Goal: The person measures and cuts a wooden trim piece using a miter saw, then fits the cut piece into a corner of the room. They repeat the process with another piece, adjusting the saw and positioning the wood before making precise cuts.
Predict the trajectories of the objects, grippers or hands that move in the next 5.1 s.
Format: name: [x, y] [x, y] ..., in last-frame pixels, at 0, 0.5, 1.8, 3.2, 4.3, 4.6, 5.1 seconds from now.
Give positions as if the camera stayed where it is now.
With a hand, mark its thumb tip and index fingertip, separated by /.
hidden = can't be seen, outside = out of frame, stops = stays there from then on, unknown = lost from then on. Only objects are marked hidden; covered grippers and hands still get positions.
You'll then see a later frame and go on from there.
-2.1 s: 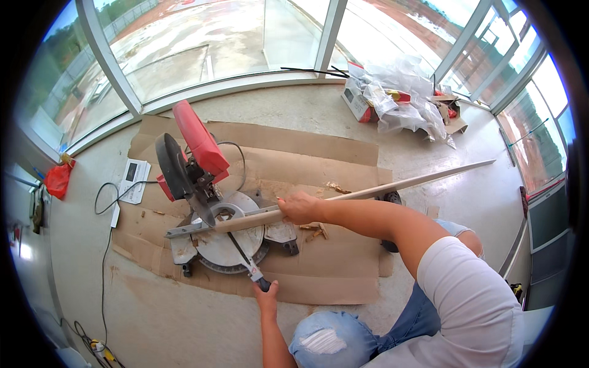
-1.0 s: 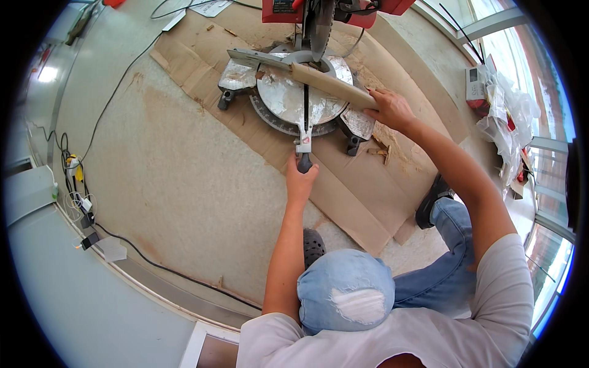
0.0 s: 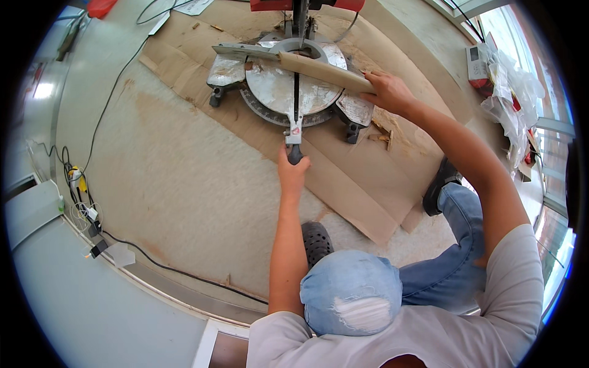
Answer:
red and grey miter saw: [298, 41] [298, 39] [294, 42] [295, 40] [324, 18] [324, 18] [319, 16]
long wooden trim strip: [363, 85] [363, 84] [365, 87] [363, 84] [384, 102] [381, 97] [359, 85]
left hand: [306, 157]/[291, 144] [307, 156]/[291, 142] [306, 158]/[289, 146] [316, 157]/[303, 148] [167, 27]/[171, 24] unknown
right hand: [365, 96]/[365, 78] [366, 95]/[366, 77] [359, 95]/[366, 85] [362, 95]/[367, 82] [354, 96]/[355, 83] [354, 96]/[354, 86] [356, 95]/[360, 85]

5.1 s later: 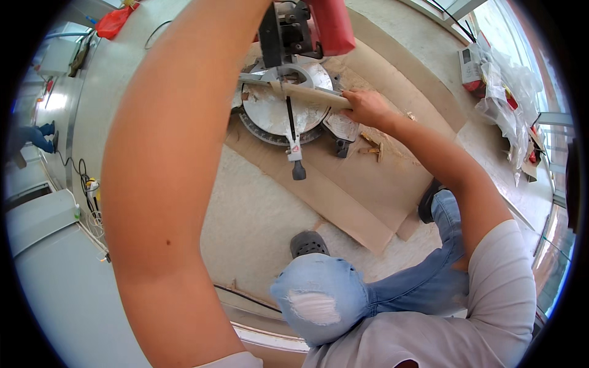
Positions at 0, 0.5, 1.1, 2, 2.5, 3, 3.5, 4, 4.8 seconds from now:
red and grey miter saw: [290, 51] [316, 62] [311, 64] [321, 90] [349, 98] [341, 76] [315, 60] [287, 46] [285, 56]
long wooden trim strip: [348, 102] [350, 100] [347, 100] [341, 102] [337, 102] [337, 102] [417, 135] [419, 138] [408, 129]
left hand: outside outside outside [349, 8]/[345, 5] [352, 55]/[332, 29] [344, 110]/[333, 77] outside outside [270, 94]/[264, 83]

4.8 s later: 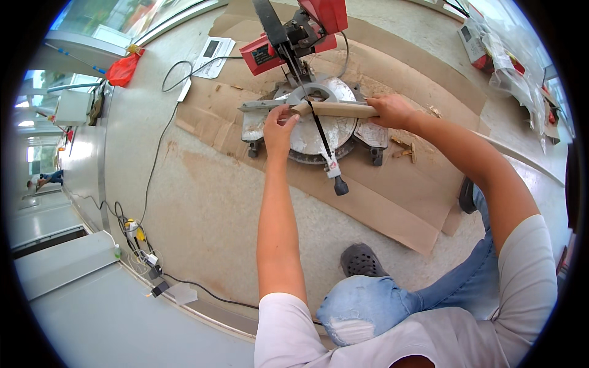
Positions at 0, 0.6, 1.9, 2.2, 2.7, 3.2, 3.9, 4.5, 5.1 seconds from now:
long wooden trim strip: [433, 123] [445, 127] [430, 134] [432, 136] [435, 137] [434, 135] [441, 140] [431, 123] [427, 118]
small wooden trim offcut: [300, 109] [279, 147] [308, 257] [314, 243] [329, 235] [316, 254] [331, 224] [335, 226] hidden
red pencil: hidden hidden hidden hidden [403, 111] [402, 110] [410, 111] [408, 102] [392, 92]
left hand: [296, 117]/[288, 108] [264, 150]/[263, 149] [291, 258]/[276, 249] [304, 240]/[290, 227] [322, 231]/[310, 214] [324, 242]/[296, 224] [330, 225]/[320, 208] [336, 217]/[322, 208] [342, 178]/[336, 178]
right hand: [372, 121]/[373, 109] [373, 119]/[374, 106] [403, 141]/[402, 125] [403, 141]/[401, 124] [405, 141]/[406, 123] [405, 140]/[405, 123] [407, 143]/[413, 125] [410, 126]/[416, 116] [392, 123]/[393, 105]

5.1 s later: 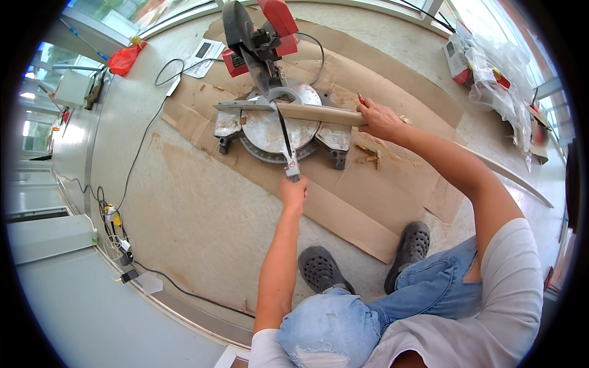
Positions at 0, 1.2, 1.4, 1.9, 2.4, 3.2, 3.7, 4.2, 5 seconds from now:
red and grey miter saw: [271, 78] [284, 84] stops
long wooden trim strip: [396, 126] [376, 122] [380, 121] [418, 133] [410, 133] [423, 139] [414, 131] [410, 129] [404, 125]
red pencil: [362, 99] [355, 101] [357, 102] [359, 102] [359, 103] [378, 106] [353, 99] [347, 105] [341, 104]
left hand: [307, 180]/[301, 180] [251, 176]/[246, 168] [252, 175]/[247, 167] [279, 171]/[270, 159] [340, 123]/[340, 112] [356, 164]/[354, 156] [338, 111]/[339, 112] [336, 117]/[336, 117] [332, 121]/[329, 115]
right hand: [360, 129]/[362, 112] [359, 127]/[361, 114] [360, 127]/[362, 113] [358, 127]/[361, 111] [358, 128]/[361, 112] [375, 131]/[374, 115] [357, 127]/[358, 113] [356, 128]/[355, 115] [346, 127]/[349, 115]

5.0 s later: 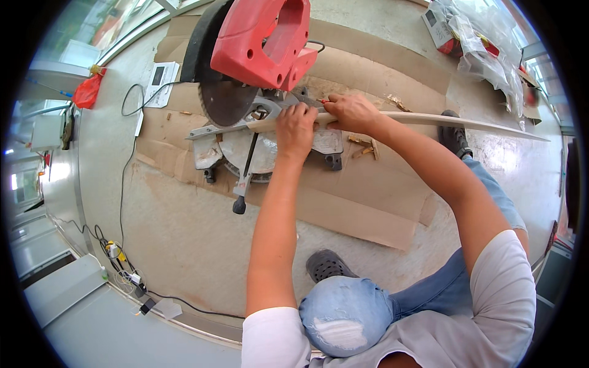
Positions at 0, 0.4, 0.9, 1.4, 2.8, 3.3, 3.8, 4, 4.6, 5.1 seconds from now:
red and grey miter saw: [256, 97] [256, 97] [256, 97] [256, 97] [261, 107] [243, 132] [241, 153] [237, 165] [246, 175] [207, 167]
long wooden trim strip: [396, 117] [396, 117] [401, 117] [399, 116] [402, 115] [396, 113] [419, 117] [422, 120] [408, 112] [406, 112]
red pencil: [324, 101] [326, 99] [321, 100] [319, 101] [312, 100] [318, 98] [326, 96] hidden hidden hidden
left hand: [317, 123]/[313, 118] [317, 121]/[314, 117] [314, 119]/[313, 117] [313, 120]/[311, 117] outside [292, 33]/[284, 12] [274, 51]/[274, 29] [263, 68]/[263, 40] [274, 85]/[273, 60] [268, 146]/[261, 104]
right hand: [333, 126]/[334, 112] [332, 125]/[334, 111] [322, 126]/[331, 110] [320, 127]/[328, 110] [322, 126]/[322, 109] [326, 123]/[328, 106] [329, 120]/[330, 101] stops

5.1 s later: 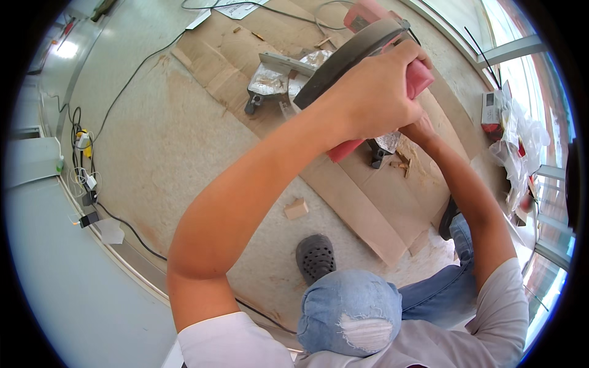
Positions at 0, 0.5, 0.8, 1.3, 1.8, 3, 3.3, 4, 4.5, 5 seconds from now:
red and grey miter saw: [327, 78] [345, 80] [363, 92] [363, 63] [364, 63] [343, 61] [343, 61] [343, 61] [349, 64] [350, 60]
long wooden trim strip: [451, 152] [453, 157] [449, 154] [444, 154] [470, 178] [433, 180] [437, 159] [429, 144] [432, 145] [436, 149]
red pencil: hidden [397, 101] [395, 101] [392, 99] [432, 135] [413, 152] [412, 124] [404, 107] [408, 110] [407, 110]
left hand: [410, 102]/[421, 70] [356, 141]/[370, 109] [436, 74]/[434, 51] [441, 18]/[441, 19] [444, 26]/[443, 21] [454, 8]/outside [461, 11]/outside [259, 151]/[246, 139] [275, 153]/[269, 143] [301, 165]/[294, 161]
right hand: [390, 122]/[397, 106] [389, 123]/[396, 106] [388, 122]/[394, 106] [385, 126]/[393, 112] [422, 175]/[433, 157] [405, 179]/[412, 170] [403, 143]/[411, 139] [395, 130]/[403, 123] stops

